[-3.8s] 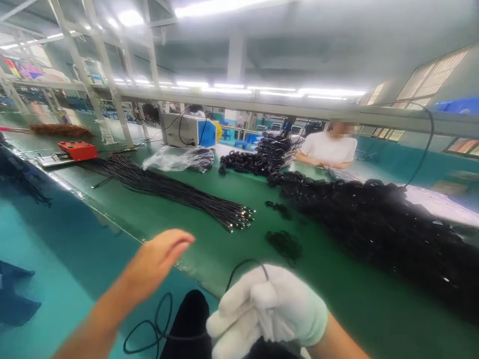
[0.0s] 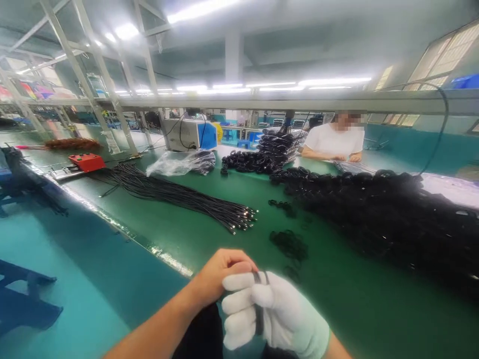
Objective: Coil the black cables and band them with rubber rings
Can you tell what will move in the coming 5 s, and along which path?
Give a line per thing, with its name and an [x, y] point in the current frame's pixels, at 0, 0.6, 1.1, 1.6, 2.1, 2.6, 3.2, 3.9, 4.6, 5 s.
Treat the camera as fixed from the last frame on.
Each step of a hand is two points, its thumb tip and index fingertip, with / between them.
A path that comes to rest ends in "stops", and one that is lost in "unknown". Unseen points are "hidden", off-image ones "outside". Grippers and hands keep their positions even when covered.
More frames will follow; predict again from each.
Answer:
black cable: [259, 309] [264, 296] [255, 307] [269, 274] [259, 301] [264, 300] [257, 277] [254, 288] [254, 286] [260, 268]
left hand: [252, 271]/[254, 279] [250, 289]/[248, 294] unknown
right hand: [260, 295]/[252, 292] [257, 279]/[245, 270] [255, 284]/[254, 283] [267, 255]/[257, 246] [254, 284]/[239, 283] [262, 281]/[249, 286] [252, 291]/[239, 306] [246, 309]/[238, 335] [277, 271]/[261, 273] [245, 288]/[239, 266]

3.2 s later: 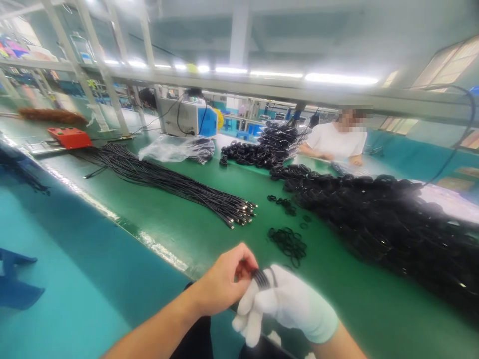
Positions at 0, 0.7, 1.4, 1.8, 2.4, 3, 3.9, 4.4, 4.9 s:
black cable: [261, 280] [260, 294] [260, 292] [266, 272] [271, 270] [266, 266] [324, 243] [296, 248] [287, 254]
left hand: [253, 280]/[254, 271] [250, 282]/[268, 273] [251, 272]/[268, 276] [253, 259]/[271, 264] [262, 253]/[265, 250] [257, 258]/[259, 259] [281, 257]/[281, 261] [277, 257]/[273, 259] [271, 286]/[269, 280]
right hand: [259, 298]/[242, 313] [255, 322]/[243, 350] [291, 280]/[267, 278] [252, 296]/[244, 268] [268, 267]/[252, 261] [257, 275]/[248, 274] [315, 233]/[307, 228] [292, 250]/[281, 243] unknown

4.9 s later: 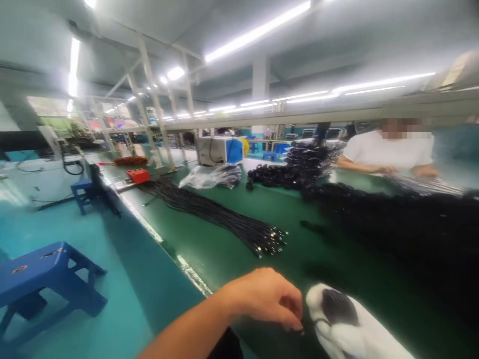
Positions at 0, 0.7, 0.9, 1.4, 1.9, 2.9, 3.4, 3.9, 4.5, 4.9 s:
black cable: [321, 294] [307, 301] [311, 295] [330, 301] [313, 295] [307, 276] [302, 284] [298, 285] [299, 294] [299, 295]
black rubber ring: [302, 327] [316, 330] [300, 292] [313, 290] hidden hidden hidden hidden hidden hidden
left hand: [301, 333]/[300, 324] [315, 342]/[314, 303] [299, 310]/[301, 308] [307, 281]/[306, 272] [301, 277]/[318, 278] [302, 263]/[303, 264] [305, 289]/[298, 291] [302, 289]/[292, 294] [289, 284]/[292, 286] [284, 276]/[299, 276]

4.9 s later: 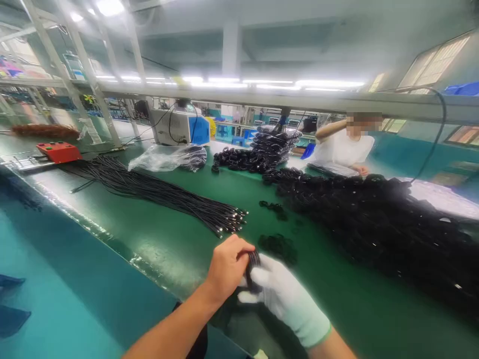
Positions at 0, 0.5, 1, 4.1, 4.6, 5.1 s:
black cable: [253, 269] [258, 264] [321, 220] hidden hidden hidden
bundle of straight black cables: [157, 191] [157, 191] [157, 191] hidden hidden [93, 167]
left hand: [242, 255]/[255, 252] [252, 263]/[260, 249] [239, 227]/[239, 224] unknown
right hand: [254, 273]/[243, 259] [259, 262]/[245, 260] [317, 229]/[326, 213] unknown

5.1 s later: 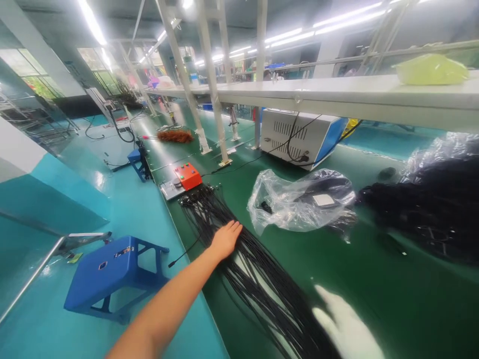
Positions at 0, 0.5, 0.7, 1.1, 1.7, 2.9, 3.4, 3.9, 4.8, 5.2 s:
bundle of straight black cables: [247, 265] [276, 295] [284, 300] [294, 305] [294, 309] [298, 317] [294, 326] [251, 278] [236, 249] [234, 248]
left hand: [231, 236]/[239, 227] [263, 256]/[268, 247] [302, 290]/[305, 287] [341, 312]/[341, 315] outside outside [315, 355]/[317, 330] [237, 242]/[235, 234] [225, 217]/[226, 213] [213, 218]/[210, 213]

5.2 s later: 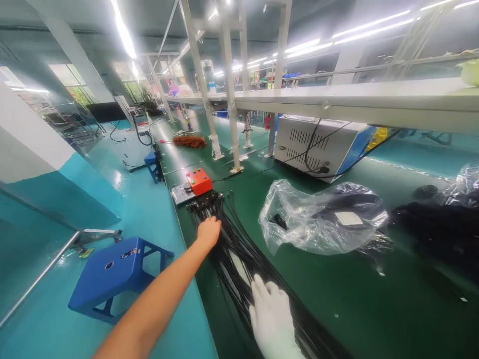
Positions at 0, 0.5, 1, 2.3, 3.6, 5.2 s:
bundle of straight black cables: [243, 264] [253, 281] [283, 335] hidden hidden hidden
left hand: [222, 227]/[220, 220] [235, 245]/[230, 236] [252, 272]/[254, 268] unknown
right hand: [255, 303]/[253, 280] [262, 328]/[267, 293] outside unknown

